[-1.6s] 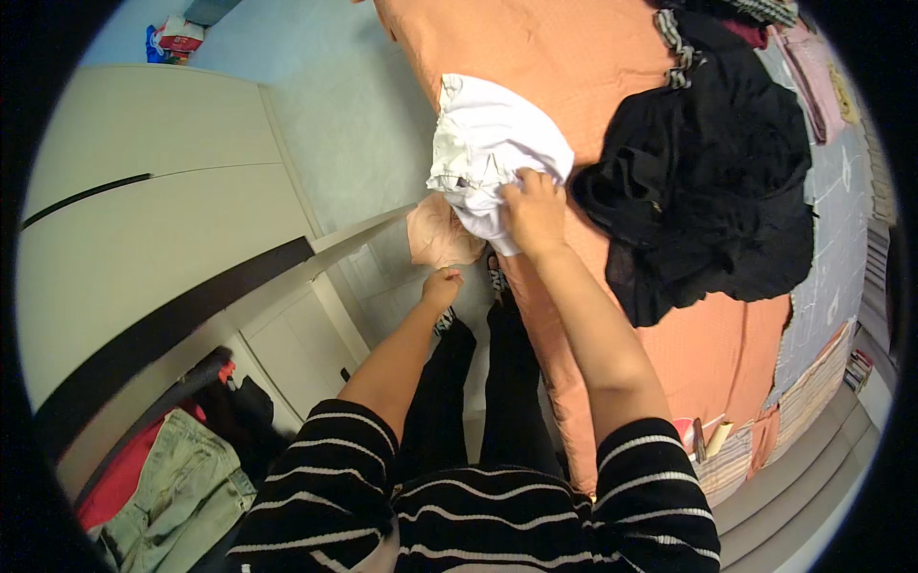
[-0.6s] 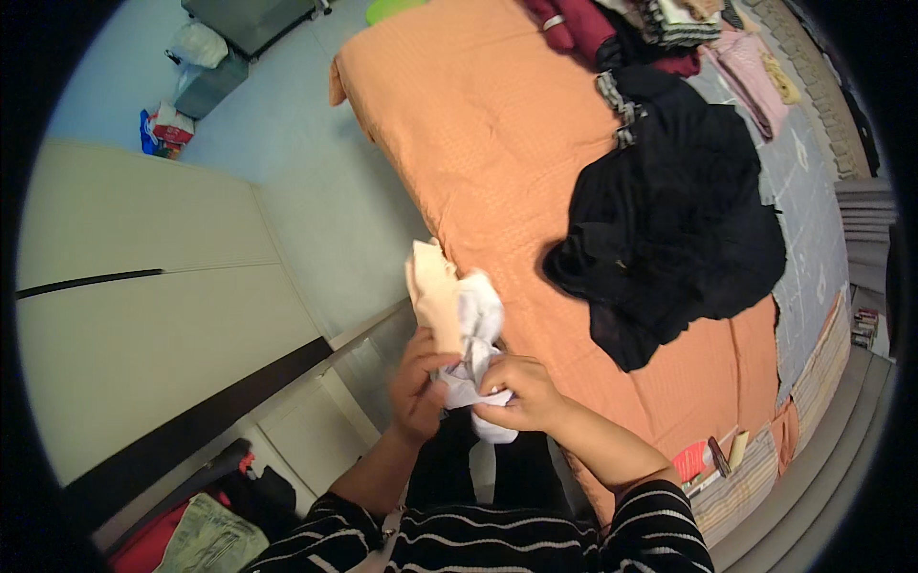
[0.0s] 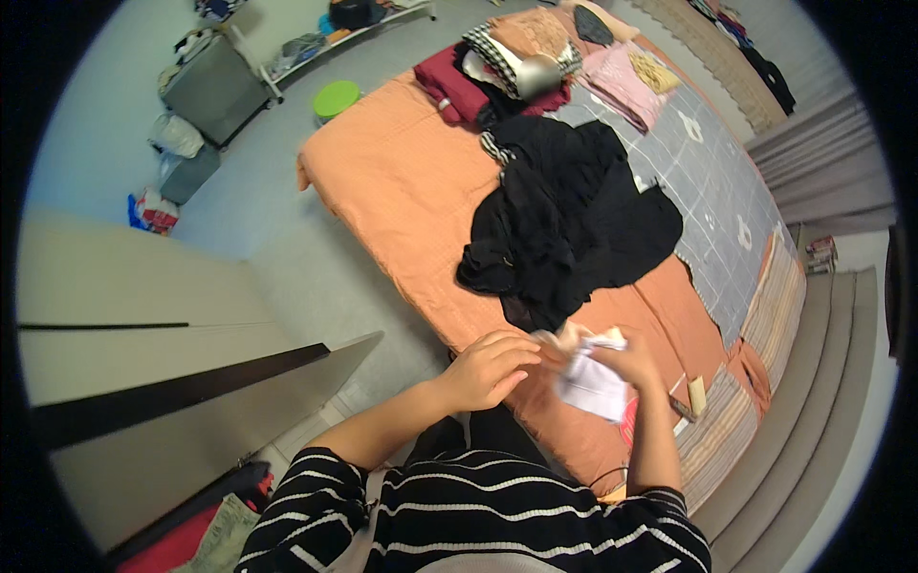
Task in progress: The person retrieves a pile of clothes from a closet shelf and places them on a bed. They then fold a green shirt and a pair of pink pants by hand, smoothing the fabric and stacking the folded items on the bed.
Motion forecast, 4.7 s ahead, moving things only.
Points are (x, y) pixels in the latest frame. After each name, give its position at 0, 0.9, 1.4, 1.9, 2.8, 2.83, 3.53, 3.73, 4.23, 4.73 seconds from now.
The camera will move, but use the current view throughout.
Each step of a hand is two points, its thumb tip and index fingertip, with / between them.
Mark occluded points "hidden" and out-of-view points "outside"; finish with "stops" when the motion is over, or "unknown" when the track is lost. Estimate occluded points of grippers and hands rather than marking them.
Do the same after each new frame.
left hand: (525, 373)/(533, 362) outside unknown
right hand: (590, 354)/(596, 343) (270, 536)/(246, 521) unknown

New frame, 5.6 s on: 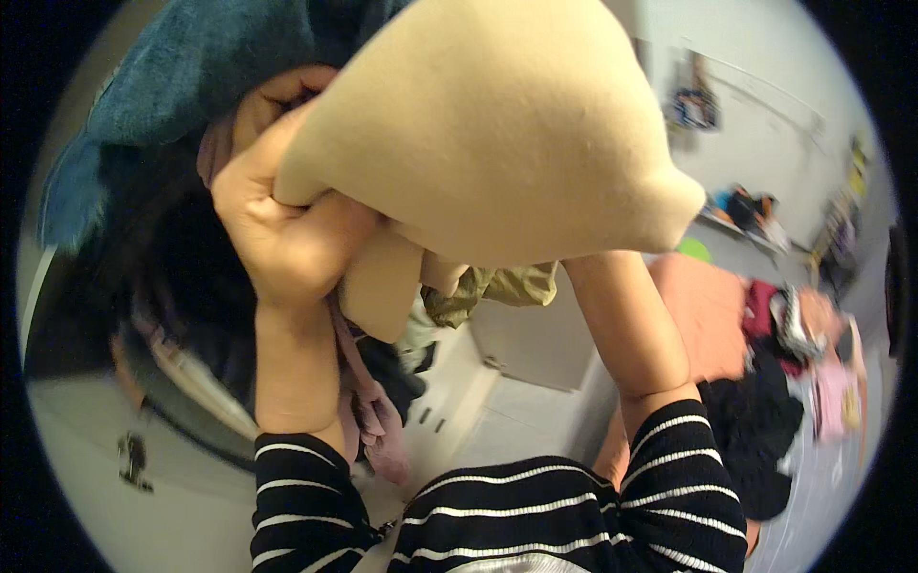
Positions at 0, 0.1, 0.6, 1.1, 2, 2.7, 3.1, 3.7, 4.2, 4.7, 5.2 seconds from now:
olive green shirt: (495, 286) (611, 309) (841, 369) (773, 421) (764, 405) (764, 405) (778, 387) (750, 347) (760, 330) (755, 278) (776, 276)
dark teal garment: (825, 261) (844, 281) (884, 331) (784, 384) (776, 344) stops
beige garment: (488, 136) (673, 171) (859, 280) (799, 353) (755, 324) stops
blue denim garment: (194, 79) (310, 28) hidden hidden (776, 358) stops
dusty pink pants: (370, 408) (631, 398) (823, 332) (744, 369) (713, 387) stops
left hand: (363, 188)/(361, 115) (542, 165)/(562, 100) unknown
right hand: (522, 125)/(500, 113) (702, 167)/(682, 144) unknown

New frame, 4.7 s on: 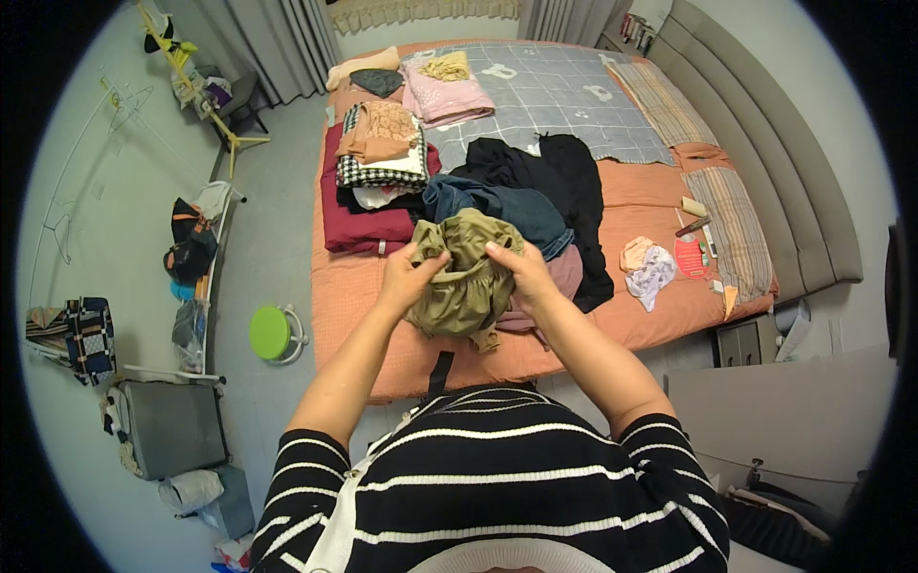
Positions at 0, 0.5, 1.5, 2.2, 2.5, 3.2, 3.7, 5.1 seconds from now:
olive green shirt: (463, 275) (476, 231) (428, 244) (375, 193) (362, 191) (319, 261) (352, 295) (414, 238)
dark teal garment: (524, 219) (524, 219) (524, 219) (524, 219) (524, 219) (524, 219) (528, 204) (619, 205)
beige garment: (488, 256) (488, 256) (488, 256) (488, 256) (488, 256) (459, 270) (468, 270) (552, 199)
dusty pink pants: (559, 279) (559, 279) (559, 279) (559, 279) (559, 279) (559, 279) (559, 279) (557, 256)
left hand: (447, 254)/(445, 246) (375, 169)/(372, 167) (255, 172)/(249, 149) (224, 139)/(219, 138) (205, 141)/(228, 135) (201, 192)/(230, 173) (283, 281)/(302, 274) (400, 204)/(409, 220)
right hand: (490, 247)/(485, 236) (597, 210)/(598, 195) (486, 120)/(484, 98) (485, 73)/(475, 62) (428, 84)/(418, 88) (449, 247)/(450, 233) (516, 242)/(516, 241) (521, 219)/(518, 187)

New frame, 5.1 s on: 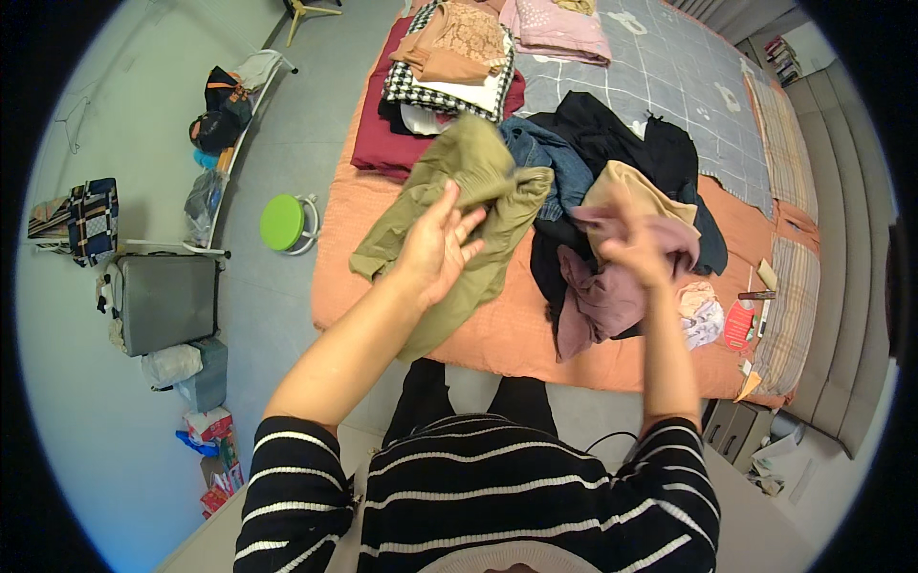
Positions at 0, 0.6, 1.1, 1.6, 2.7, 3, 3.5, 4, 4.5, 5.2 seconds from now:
olive green shirt: (452, 222) (378, 265) (342, 285) (373, 368) (416, 262) (421, 258) (433, 264) (431, 262) (454, 270) (471, 262)
left hand: (442, 180)/(454, 189) (274, 254)/(301, 201) (314, 340)/(329, 280) (235, 299)/(235, 292) (390, 272)/(384, 255) (402, 327)/(401, 307) (404, 324)/(401, 305) (459, 217)/(465, 216) (440, 180)/(450, 176) (394, 289)/(385, 290)
right hand: (601, 235)/(615, 188) (416, 267)/(433, 232) (419, 169)/(425, 147) (630, 345)/(631, 310) (471, 272)/(487, 262) (460, 303)/(467, 293) (507, 289)/(523, 282) (470, 298)/(469, 299) (545, 350)/(549, 352) (524, 333)/(567, 314)

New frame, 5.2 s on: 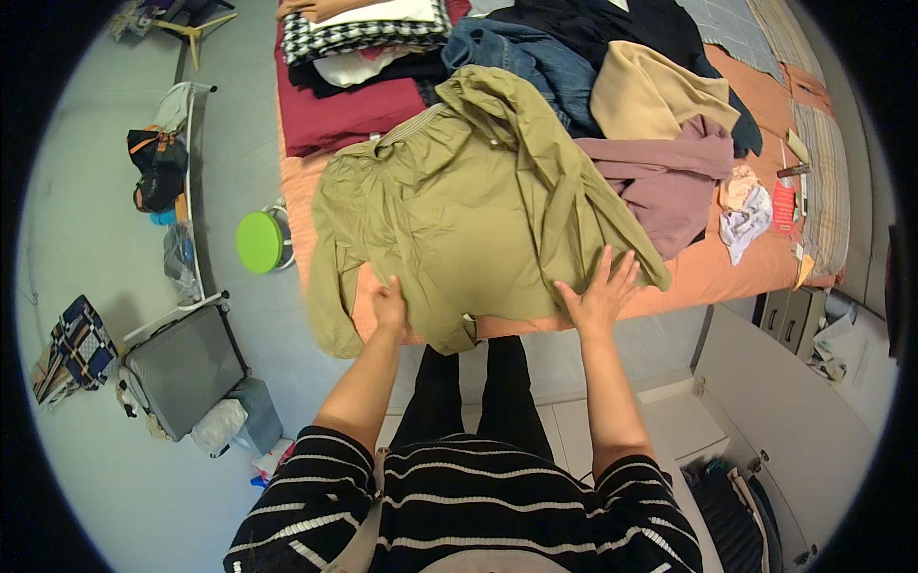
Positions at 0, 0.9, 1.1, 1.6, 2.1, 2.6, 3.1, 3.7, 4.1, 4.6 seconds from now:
olive green shirt: (473, 215) (434, 253) (431, 258) (460, 244) (478, 243) (476, 248) (463, 249) (441, 260) (432, 289) (468, 303)
left hand: (395, 276)/(386, 280) (386, 293)/(366, 273) (436, 240)/(427, 220) (403, 142)/(410, 144) (472, 257)/(466, 254) (469, 291)/(474, 281) (417, 274)/(405, 261) (287, 329)/(287, 330) (413, 283)/(422, 273) (477, 184)/(480, 148)
right hand: (566, 282)/(612, 246) (523, 319)/(531, 304) (506, 304)/(524, 294) (604, 283)/(599, 283) (600, 296)/(614, 292) (683, 288)/(666, 284) (664, 290)/(668, 281) (674, 249)/(667, 265) (579, 394)/(557, 355) (566, 491)/(553, 445)

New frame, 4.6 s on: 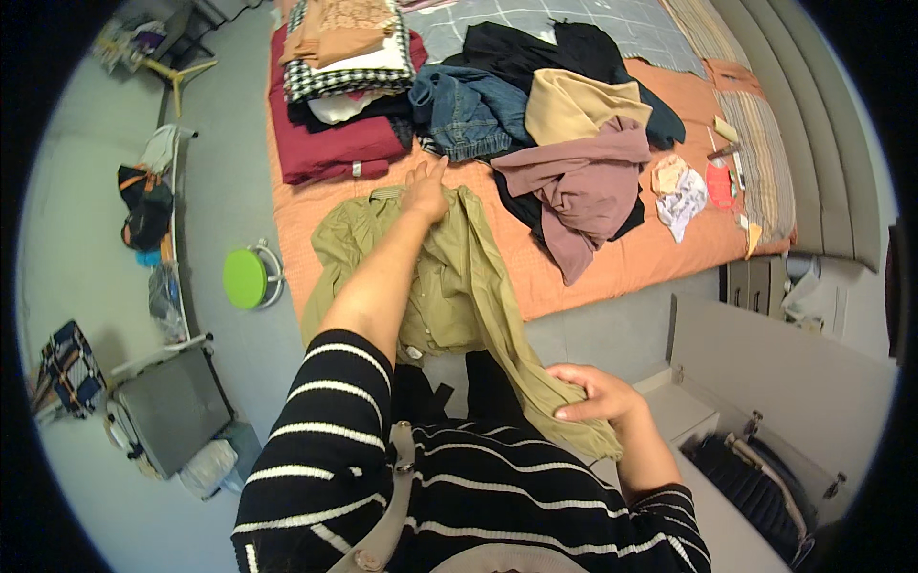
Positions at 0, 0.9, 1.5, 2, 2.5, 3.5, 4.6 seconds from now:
olive green shirt: (445, 279) (419, 351) (343, 253) (295, 245) (300, 379) outside (393, 259)
left hand: (443, 197)/(444, 168) (444, 290)/(447, 280) (251, 90)/(274, 107) (152, 76)/(169, 95) (348, 269)/(344, 212) (309, 569)/(285, 554) (388, 308)/(378, 294)
right hand: (555, 419)/(534, 381) (592, 536)/(600, 497) (669, 324)/(659, 331) (699, 357)/(704, 341) (329, 289)/(319, 210) outside (421, 265)/(426, 250)

